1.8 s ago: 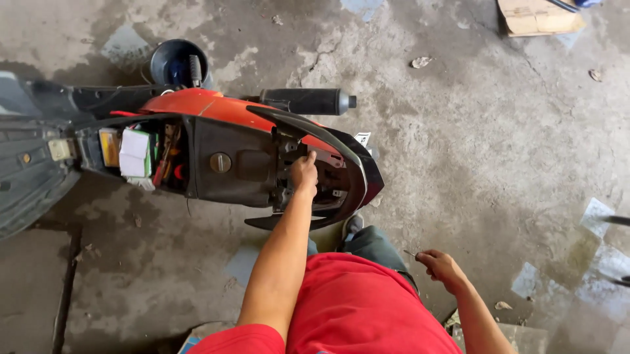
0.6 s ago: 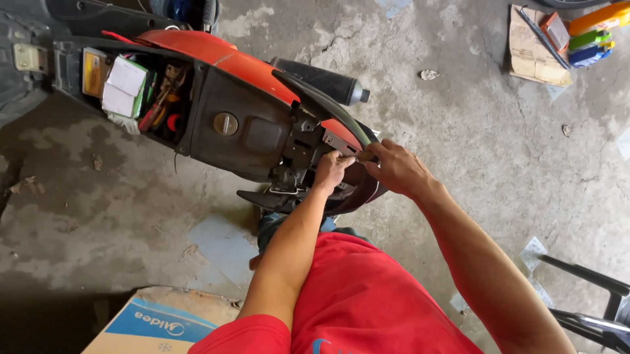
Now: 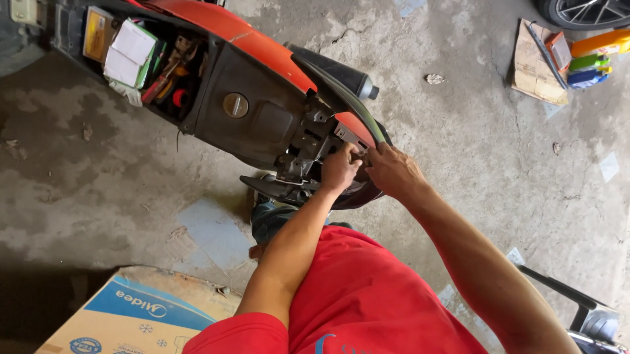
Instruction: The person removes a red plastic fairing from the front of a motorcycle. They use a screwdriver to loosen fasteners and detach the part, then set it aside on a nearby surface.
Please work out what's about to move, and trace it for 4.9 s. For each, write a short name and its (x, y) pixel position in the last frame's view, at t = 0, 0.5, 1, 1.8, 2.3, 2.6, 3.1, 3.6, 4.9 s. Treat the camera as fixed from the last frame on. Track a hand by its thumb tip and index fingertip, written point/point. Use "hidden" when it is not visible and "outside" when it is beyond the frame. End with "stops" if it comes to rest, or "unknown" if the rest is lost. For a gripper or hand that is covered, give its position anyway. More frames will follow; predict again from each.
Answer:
stubby screwdriver: (365, 158) (368, 178) (376, 183) (359, 181) (363, 166) (361, 164) (358, 164) (356, 164) (360, 158)
left hand: (361, 163)/(356, 153) (348, 155)/(347, 156) (332, 163)/(338, 161) (314, 157)/(315, 161) (341, 165)/(340, 163) (346, 157)/(349, 153) (356, 156)/(358, 152) (357, 154)/(355, 152) (356, 154)/(351, 152)
right hand: (368, 171)/(372, 158) (359, 190)/(370, 176) (373, 193)/(378, 181) (354, 184)/(362, 186) (356, 165)/(366, 170) (353, 161)/(363, 169) (354, 159)/(361, 172) (350, 157)/(356, 175) (353, 158)/(363, 169)

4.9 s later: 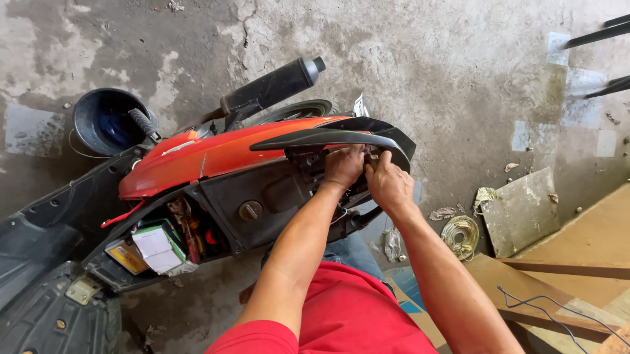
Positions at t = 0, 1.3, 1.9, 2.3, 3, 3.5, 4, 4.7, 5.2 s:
left hand: (365, 154)/(359, 154) (360, 149)/(362, 163) (360, 151)/(360, 164) (361, 150)/(364, 159) (361, 150)/(360, 162) stops
right hand: (368, 165)/(382, 164) (366, 163)/(374, 158) (363, 165)/(369, 158) (361, 158)/(378, 155) (365, 162)/(379, 157) (359, 163)/(374, 158) (365, 162)/(372, 157) (357, 166)/(368, 158) (359, 162)/(373, 154)

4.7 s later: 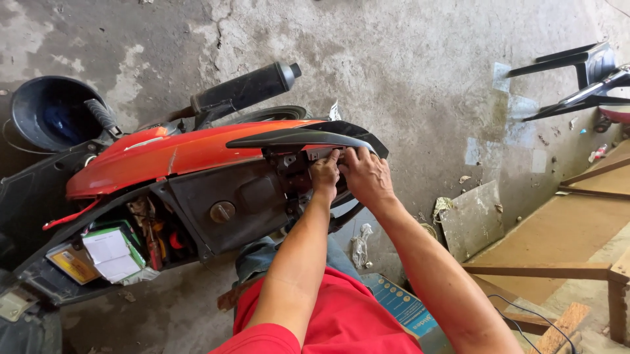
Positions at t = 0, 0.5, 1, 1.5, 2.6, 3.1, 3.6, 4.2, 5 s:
left hand: (338, 146)/(337, 167) (338, 146)/(336, 166) (338, 147)/(337, 166) (339, 147)/(337, 168) (341, 159)/(342, 152) stops

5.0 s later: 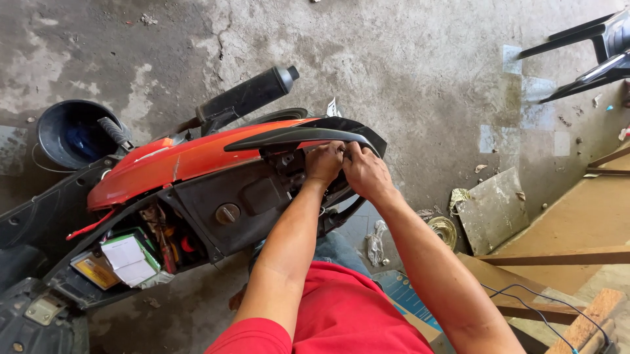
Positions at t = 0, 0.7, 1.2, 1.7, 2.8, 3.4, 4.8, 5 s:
stubby screwdriver: hidden hidden (419, 185) (440, 251) (448, 227) (441, 225) (428, 220) (422, 220)
left hand: (337, 152)/(341, 150) (338, 153)/(338, 152) (345, 150)/(335, 155) (338, 146)/(328, 153) (336, 144)/(327, 151) (336, 145)/(324, 153) (306, 176)/(313, 178) (299, 176)/(306, 185)
right hand: (344, 159)/(350, 151) (342, 160)/(350, 154) (412, 183)/(422, 181) (437, 245)/(440, 248) (448, 224)/(450, 227) (440, 222)/(442, 222) (426, 217)/(428, 217) (418, 218)/(422, 218)

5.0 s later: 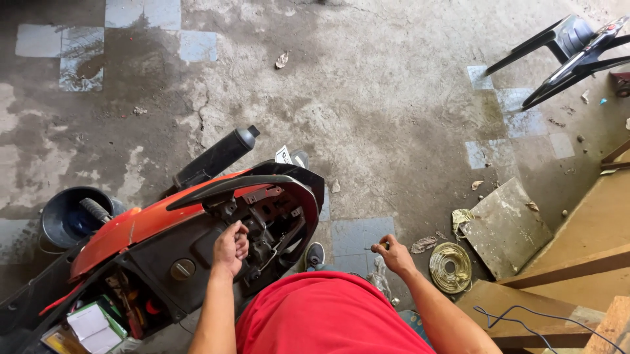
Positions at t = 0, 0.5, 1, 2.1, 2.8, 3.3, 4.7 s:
red plastic fairing panel: (151, 219) (151, 219) (151, 219) (155, 218) (167, 198) (165, 193) (134, 176)
stubby screwdriver: (379, 247) (358, 259) (368, 244) hidden hidden (294, 154) (228, 160)
left hand: (239, 222)/(247, 230) (224, 236)/(231, 246) (240, 227)/(242, 233) (263, 194)/(261, 205) (257, 181)/(259, 187) (254, 213)/(261, 213) (67, 226)/(95, 221)
right hand: (373, 245)/(381, 244) (352, 258)/(361, 256) (358, 247)/(366, 240) (292, 159)/(292, 157) (259, 164)/(264, 160) (255, 159)/(260, 158) (180, 147)/(187, 147)

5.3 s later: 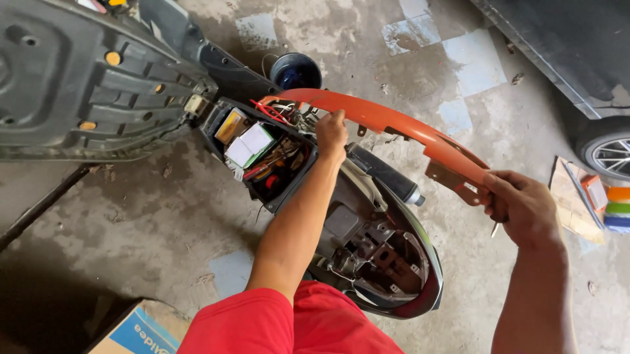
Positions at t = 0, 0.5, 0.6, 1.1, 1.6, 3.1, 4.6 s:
red plastic fairing panel: (384, 118) (382, 142) (381, 140) (386, 114) (380, 117) (388, 135) (351, 142)
stubby screwdriver: (496, 225) (469, 248) (469, 244) (489, 245) (507, 247) hidden hidden
left hand: (343, 115)/(339, 127) (369, 123)/(370, 130) (365, 120)/(364, 127) (309, 88)/(320, 99) (329, 85)/(333, 90) (344, 98)/(335, 104) (332, 120)/(321, 129)
right hand: (486, 176)/(479, 181) (476, 205)/(475, 218) (476, 201)/(475, 216) (503, 165)/(504, 172) (517, 201)/(511, 207) (520, 262)/(511, 268) (404, 245)/(423, 237)

